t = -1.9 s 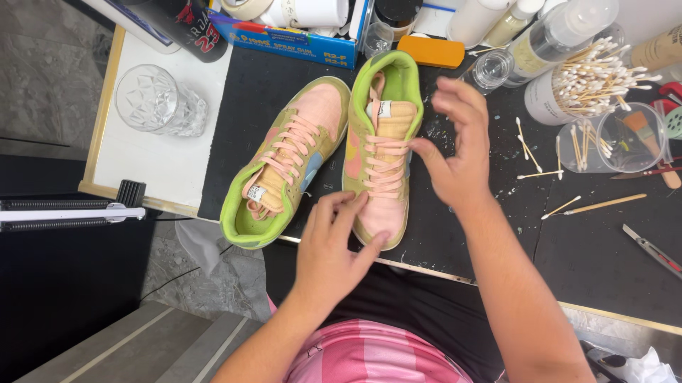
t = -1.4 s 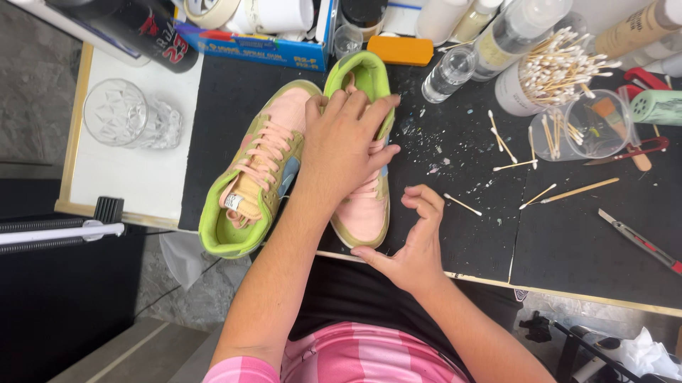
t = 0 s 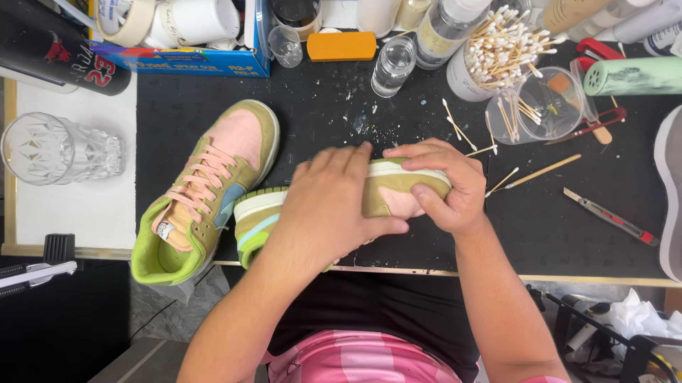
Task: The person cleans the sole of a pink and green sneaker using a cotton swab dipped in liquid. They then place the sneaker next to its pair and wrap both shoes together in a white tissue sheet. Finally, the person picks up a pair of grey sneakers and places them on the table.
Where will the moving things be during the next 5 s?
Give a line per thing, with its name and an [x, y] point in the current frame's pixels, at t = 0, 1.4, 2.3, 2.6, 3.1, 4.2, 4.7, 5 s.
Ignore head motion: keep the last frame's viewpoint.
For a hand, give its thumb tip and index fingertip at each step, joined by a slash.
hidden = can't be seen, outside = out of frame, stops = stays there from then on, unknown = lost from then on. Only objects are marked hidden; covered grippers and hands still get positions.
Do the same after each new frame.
left hand: [403, 222]/[369, 141] [393, 207]/[376, 154] [390, 204]/[371, 151] [393, 205]/[372, 152] [390, 203]/[369, 145] stops
right hand: [413, 183]/[407, 164] [400, 164]/[398, 152] [393, 184]/[399, 150] [383, 179]/[392, 153] [383, 178]/[396, 151] [398, 193]/[386, 178] [401, 184]/[395, 177] [410, 191]/[398, 182]

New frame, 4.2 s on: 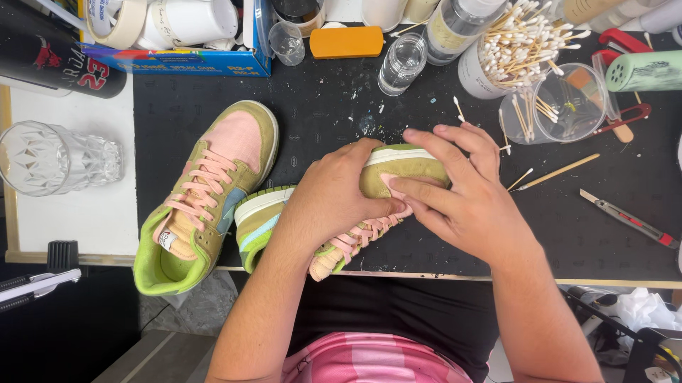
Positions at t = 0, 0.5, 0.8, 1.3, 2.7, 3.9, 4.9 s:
pink and green sneaker: [346, 209] [346, 209] [345, 210] [346, 207] [340, 206] [343, 206] [354, 194]
left hand: [402, 210]/[381, 151] [402, 208]/[378, 149] [402, 210]/[378, 147] [406, 206]/[393, 134] [403, 203]/[376, 145] [404, 219]/[386, 155] [308, 224]/[285, 188]
right hand: [407, 200]/[394, 185] [410, 190]/[404, 183] [420, 198]/[407, 189] [414, 174]/[410, 163] [405, 193]/[411, 162] [428, 177]/[432, 141] [460, 152]/[436, 137]

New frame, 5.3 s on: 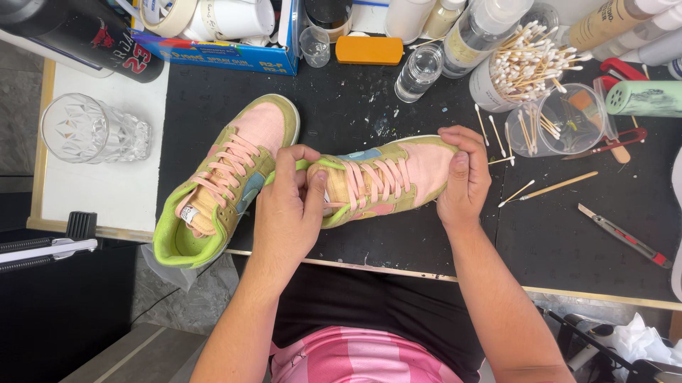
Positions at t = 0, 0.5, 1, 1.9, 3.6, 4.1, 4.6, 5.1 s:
pink and green sneaker: [364, 181] [365, 180] [373, 173] [369, 174] [329, 194] [325, 185] [322, 179] [367, 196]
pink and green sneaker: [226, 179] [226, 179] [226, 179] [226, 179] [282, 141] [270, 145] [262, 148] [304, 174]
left hand: [322, 171]/[313, 158] [317, 164]/[309, 158] [334, 180]/[343, 159] [290, 176]/[288, 162] [291, 191]/[281, 165] unknown
right hand: [460, 153]/[445, 139] [458, 155]/[446, 141] [468, 168]/[464, 123] [461, 193]/[474, 119] [591, 234]/[599, 226] outside outside outside

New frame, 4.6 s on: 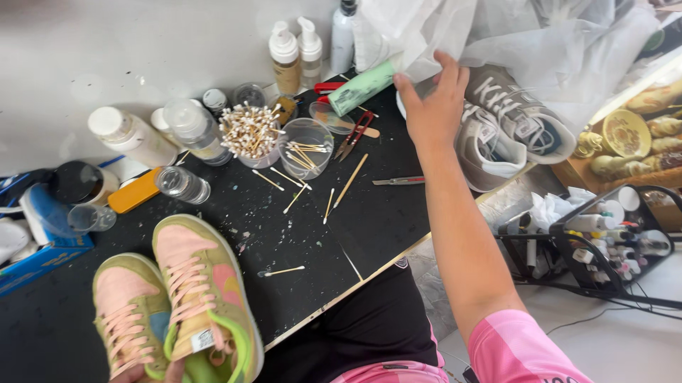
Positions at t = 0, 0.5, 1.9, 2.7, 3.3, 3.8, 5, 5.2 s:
pink and green sneaker: [208, 303] [218, 299] [197, 293] stops
pink and green sneaker: [133, 324] [146, 328] [145, 336] [145, 336] [145, 336] [145, 336] [145, 336] [158, 348]
white tissue sheet: [413, 37] [392, 78] [268, 354] [213, 363] [197, 369] [194, 367] outside [281, 338]
small clear bottle: [183, 185] [183, 185] [183, 185] [150, 187] [99, 168] [100, 168] [82, 187] [82, 187]
left hand: [176, 350]/[143, 356] [186, 348]/[147, 349] [243, 379]/[247, 360] [221, 358]/[217, 339] [223, 358]/[220, 339] [225, 358]/[221, 338] [201, 361]/[191, 348] outside/[116, 362]
right hand: [404, 80]/[432, 63] [407, 152]/[412, 132] [198, 212]/[187, 160] [151, 198]/[130, 146] [108, 180]/[69, 135] [114, 179]/[77, 138] [263, 338]/[233, 323] [295, 281]/[285, 280]

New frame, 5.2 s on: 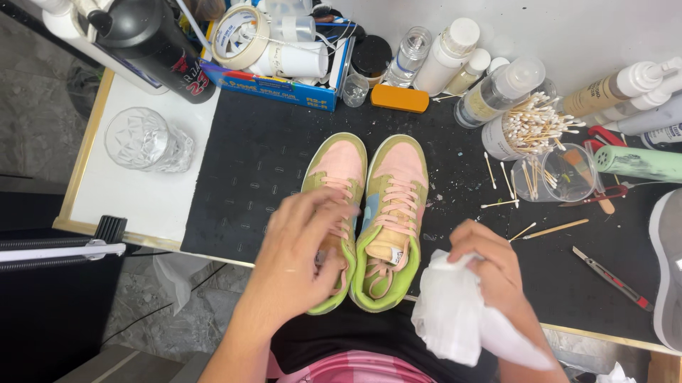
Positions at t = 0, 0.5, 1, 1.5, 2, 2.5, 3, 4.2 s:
pink and green sneaker: [391, 221] [403, 240] [371, 282] [376, 272] [376, 272] [376, 272] [373, 256] [419, 241]
pink and green sneaker: [331, 218] [290, 194] [364, 167] [384, 187] [381, 191] [272, 236] [311, 228] [365, 235]
white tissue sheet: [458, 314] [468, 315] [451, 281] [457, 281] [459, 282] [426, 278] [432, 252] [489, 230]
left hand: [331, 254]/[348, 215] [271, 199]/[287, 189] [336, 162]/[355, 159] [352, 168]/[368, 167] [352, 169]/[365, 161] [233, 241]/[243, 228] [294, 254]/[287, 227] [453, 215]/[467, 194]
right hand: [461, 268]/[450, 259] [433, 263]/[417, 215] [451, 212]/[406, 182] [456, 198]/[418, 196] [459, 197]/[422, 173] [392, 212]/[385, 194] [374, 187]/[372, 160] [482, 168]/[521, 139]

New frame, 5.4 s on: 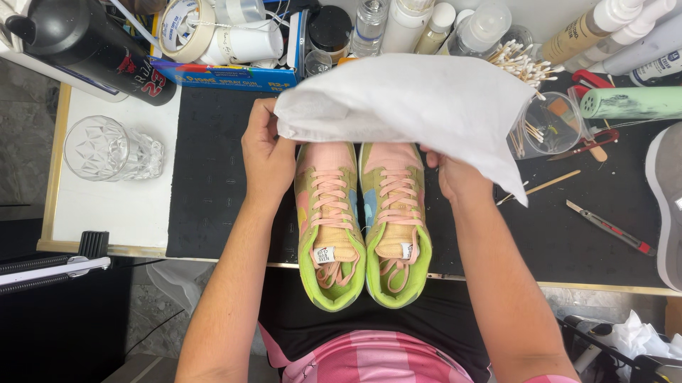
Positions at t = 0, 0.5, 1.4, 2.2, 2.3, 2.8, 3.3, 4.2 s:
white tissue sheet: [416, 106] [409, 112] [403, 126] [407, 202] [407, 205] [410, 198] [380, 167] [399, 185]
left hand: [300, 120]/[291, 112] [296, 129]/[288, 119] [293, 147]/[296, 137] [285, 229]/[284, 226] [284, 235]/[284, 229] [284, 231]/[281, 206] [285, 165]/[292, 159] [298, 237]/[299, 227]
right hand: [438, 127]/[442, 115] [419, 143]/[423, 123] [411, 166]/[432, 133] [427, 234]/[430, 215] [425, 238]/[431, 214] [436, 212]/[444, 180] [404, 175]/[414, 151] [432, 249]/[432, 235]

